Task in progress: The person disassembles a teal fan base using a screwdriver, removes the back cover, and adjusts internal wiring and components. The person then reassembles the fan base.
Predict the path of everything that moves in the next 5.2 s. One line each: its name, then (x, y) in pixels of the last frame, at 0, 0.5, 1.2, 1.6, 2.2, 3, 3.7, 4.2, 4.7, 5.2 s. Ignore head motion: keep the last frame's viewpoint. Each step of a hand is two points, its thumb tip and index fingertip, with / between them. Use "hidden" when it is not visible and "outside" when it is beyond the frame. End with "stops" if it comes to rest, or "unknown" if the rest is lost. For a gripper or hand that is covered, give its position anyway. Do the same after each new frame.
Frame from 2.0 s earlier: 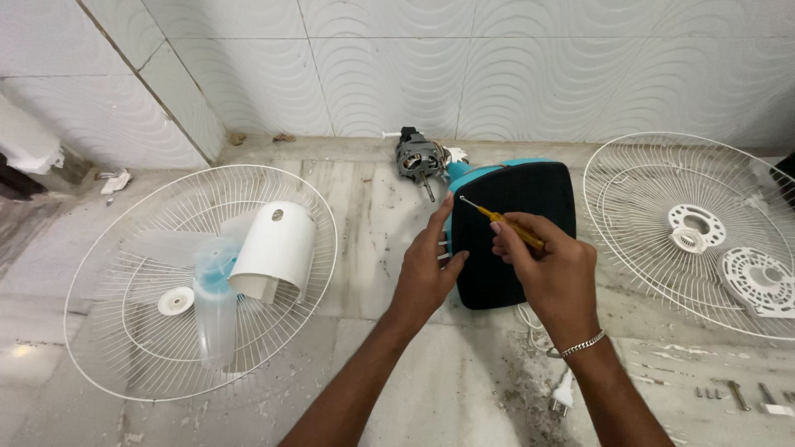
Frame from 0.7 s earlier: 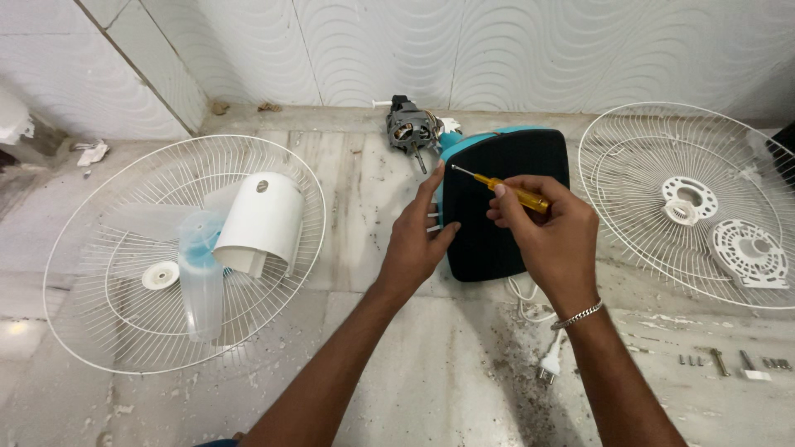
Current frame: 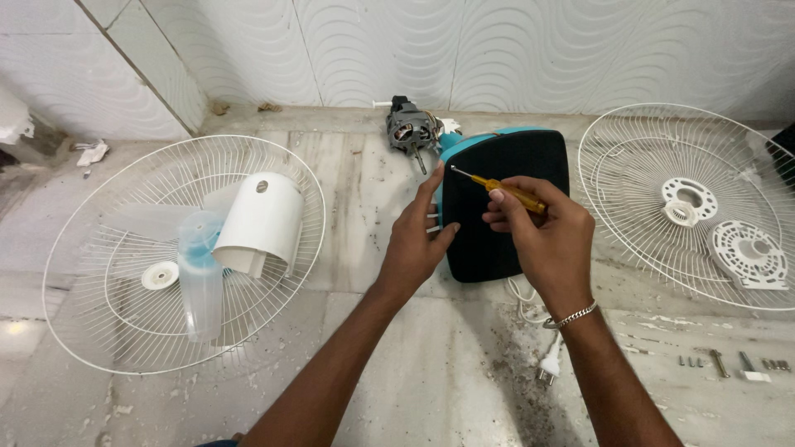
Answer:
yellow screwdriver: (502, 190) (489, 188) (526, 176) (496, 187) (486, 189) (497, 186) (494, 189) (503, 175) (653, 204) (646, 274)
right hand: (499, 194)/(501, 181) (500, 201)/(496, 180) (515, 180)/(520, 166) (493, 191)/(493, 180) (480, 205)/(486, 182) (490, 193)/(495, 180) (487, 198)/(490, 182) (506, 198)/(508, 171) (626, 221)/(633, 191) (628, 282)/(637, 271)

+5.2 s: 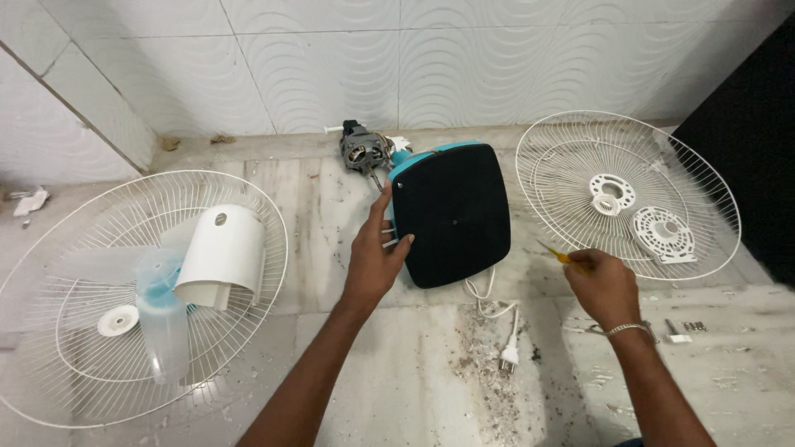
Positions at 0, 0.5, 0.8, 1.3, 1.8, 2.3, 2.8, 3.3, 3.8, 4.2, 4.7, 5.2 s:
yellow screwdriver: (566, 258) (539, 271) stops
small silver screw: (400, 184) (400, 184) (400, 184) (400, 184) (392, 181) (395, 182) (427, 192) (508, 237) (624, 277) hidden hidden hidden
right hand: (566, 268)/(573, 258) (547, 260)/(556, 258) (529, 242)/(537, 238) (437, 193)/(442, 182) (394, 181)/(407, 184) (398, 187)/(405, 183) (431, 197)/(435, 189) (512, 245)/(513, 234) (631, 284)/(634, 278) (631, 324)/(636, 319) (617, 342)/(626, 338) (611, 339)/(621, 335)

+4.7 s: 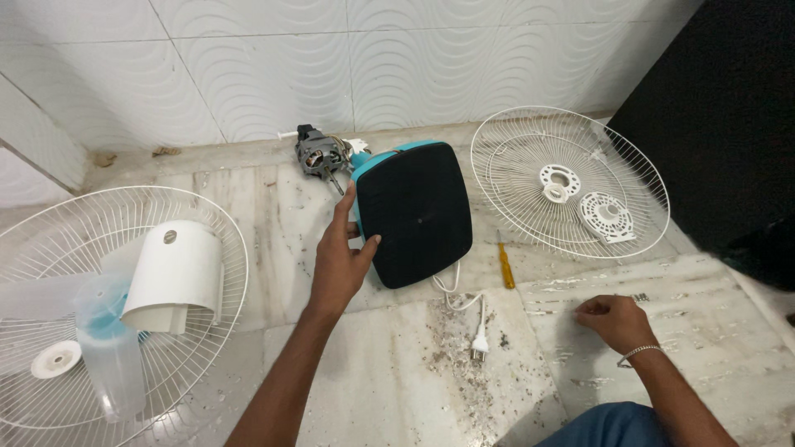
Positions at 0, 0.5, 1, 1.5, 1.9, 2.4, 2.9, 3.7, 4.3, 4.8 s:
black base cover: (414, 215) (415, 215) (413, 214) (415, 211) (419, 210) (408, 213) (393, 212) (389, 214) stops
teal fan base with motor: (406, 206) (408, 203) (395, 199) (390, 178) (423, 167) (437, 178) (398, 182) (377, 171) (369, 181) (362, 184)
left hand: (377, 238)/(348, 181) (378, 237)/(348, 181) (376, 237)/(346, 179) (378, 236)/(346, 177) (381, 235)/(351, 177) (380, 256)/(332, 204) (365, 257)/(333, 225) (354, 242)/(328, 225) (349, 242)/(330, 230) (343, 237)/(324, 220)
right hand: (577, 319)/(584, 314) (572, 316)/(580, 311) (569, 282)/(579, 283) (483, 241)/(489, 240) (483, 234)/(492, 221) (456, 242)/(466, 219) (440, 250)/(452, 224) (433, 253)/(446, 234) (436, 249)/(445, 231) (440, 242)/(448, 216)

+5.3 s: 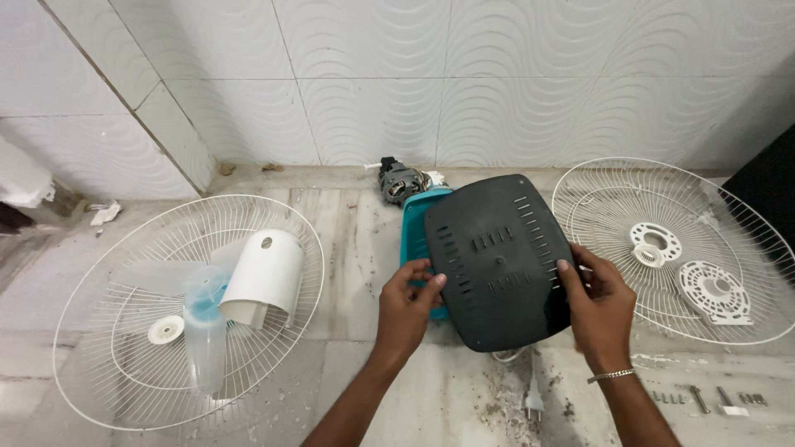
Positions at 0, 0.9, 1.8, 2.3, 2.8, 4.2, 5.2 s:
black base cover: (501, 262) (528, 285) (529, 279) (557, 273) (664, 238) (644, 200) (648, 210)
teal fan base with motor: (425, 248) (425, 248) (425, 248) (425, 248) (503, 245) (489, 224) (481, 236)
left hand: (442, 276)/(434, 262) (445, 266)/(456, 264) (426, 247)/(445, 249) (429, 250)/(427, 231) (443, 271)/(406, 221) (446, 275)/(407, 219) (448, 281)/(407, 222)
right hand: (563, 265)/(571, 245) (573, 338)/(560, 332) (618, 303)/(608, 287) (652, 294)/(642, 277) (749, 294)/(749, 286) (725, 215)/(726, 226) (649, 272)/(649, 255)

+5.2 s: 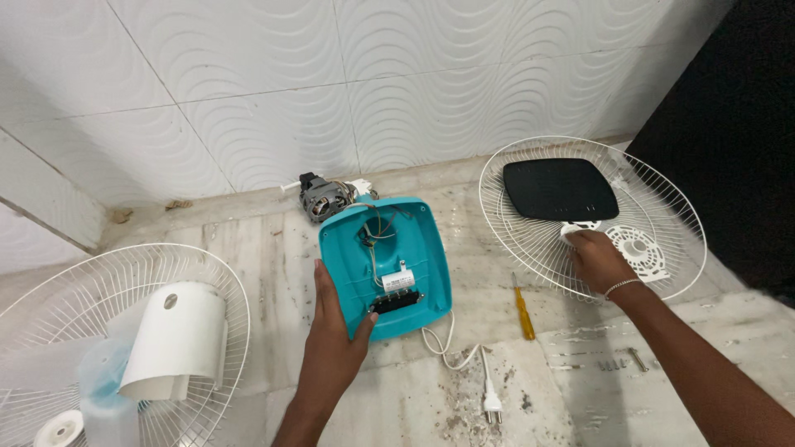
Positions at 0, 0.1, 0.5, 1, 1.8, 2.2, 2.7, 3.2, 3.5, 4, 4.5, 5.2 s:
yellow screwdriver: (523, 309) (523, 309) (523, 309) (523, 309) (523, 309) (521, 303) (485, 295) (463, 309) (461, 309) (456, 307) stops
white plastic ring nut: (573, 233) (570, 240) (572, 250) stops
left hand: (373, 313)/(317, 261) (372, 313)/(316, 263) (369, 312)/(310, 261) (362, 305)/(309, 265) (320, 302)/(288, 267) (325, 302)/(280, 274) (303, 309)/(257, 276) (319, 304)/(266, 280) (317, 302)/(267, 282) (310, 317)/(268, 291) (314, 299)/(306, 298) (315, 297)/(323, 328)
right hand: (569, 253)/(566, 237) (571, 262)/(564, 244) (564, 261)/(561, 240) (521, 277)/(519, 250) (522, 307)/(534, 290) (514, 321)/(524, 303) (487, 310)/(489, 291) (467, 325)/(467, 303) (464, 325)/(465, 304) (459, 324)/(459, 304) (457, 323)/(457, 302) (460, 316)/(457, 307)

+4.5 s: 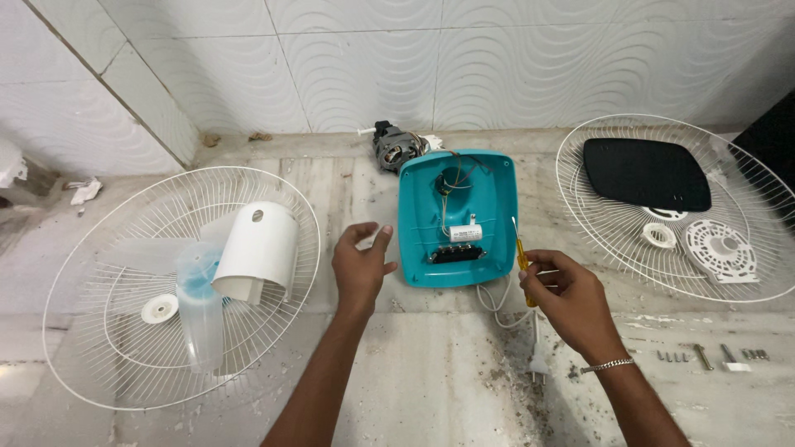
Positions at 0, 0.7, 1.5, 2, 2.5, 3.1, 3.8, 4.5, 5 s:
yellow screwdriver: (522, 261) (516, 261) (515, 262) (509, 273) (508, 290) (497, 280) (481, 277) (519, 289) (487, 289)
teal fan base with motor: (457, 217) (457, 217) (457, 217) (456, 217) (474, 218) (477, 221) stops
left hand: (387, 229)/(377, 228) (386, 229)/(389, 259) (388, 245)/(382, 247) (417, 247)/(401, 237) (423, 254)/(418, 228) (419, 244)/(419, 224) (420, 256)/(417, 228) (425, 259)/(414, 248) (424, 265)/(417, 245)
right hand: (523, 276)/(525, 258) (526, 270)/(522, 263) (524, 270)/(520, 262) (508, 272)/(506, 265) (496, 295)/(501, 280) (493, 288)/(492, 273) (477, 282)/(481, 273) (518, 296)/(523, 283) (484, 299)/(488, 283)

